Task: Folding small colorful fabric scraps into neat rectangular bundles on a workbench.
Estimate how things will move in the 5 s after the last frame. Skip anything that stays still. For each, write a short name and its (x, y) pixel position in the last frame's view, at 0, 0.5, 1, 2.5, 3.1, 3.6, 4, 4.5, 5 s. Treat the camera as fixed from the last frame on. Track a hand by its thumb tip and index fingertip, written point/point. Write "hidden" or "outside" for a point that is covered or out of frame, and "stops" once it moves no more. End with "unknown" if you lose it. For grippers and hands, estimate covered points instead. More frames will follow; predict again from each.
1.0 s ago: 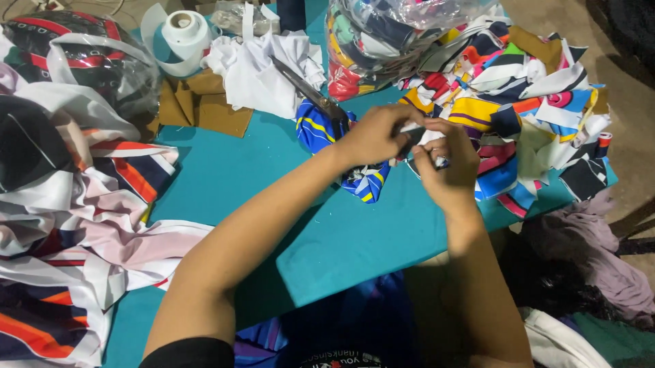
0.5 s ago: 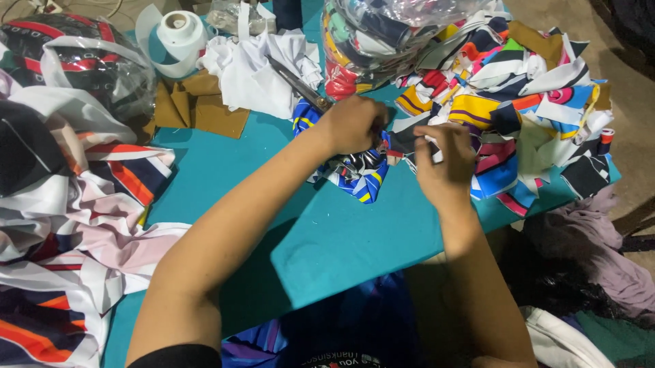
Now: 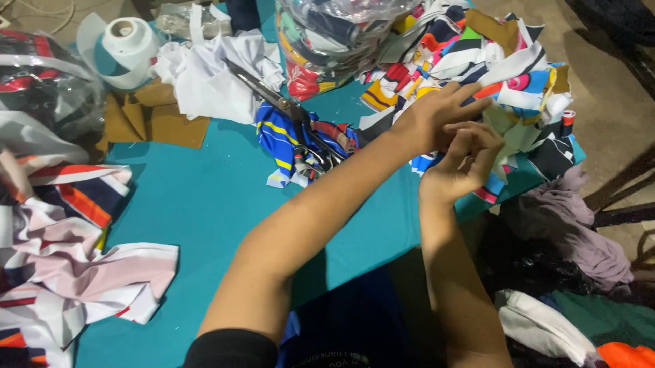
navy and white fabric strip: hidden (450, 110) (315, 180) (206, 170) (219, 204) (218, 193) (205, 175) (203, 172) (195, 184)
yellow fabric strip with purple stripes: (425, 114) (417, 126) (409, 140) (435, 150) stops
left hand: (454, 125)/(490, 103) (419, 131)/(408, 130) (249, 195)/(237, 197) (92, 140)/(113, 152) (183, 221)/(185, 215) (217, 192)/(211, 186) (203, 187)/(203, 190) (181, 185)/(197, 166) (155, 175)/(156, 148)
right hand: (469, 133)/(456, 134) (462, 128)/(452, 136) (350, 169)/(351, 154) (328, 184)/(314, 177) (272, 191)/(269, 179) (224, 199)/(215, 177) (223, 153)/(216, 147) (207, 177)/(205, 174) (213, 179)/(205, 182)

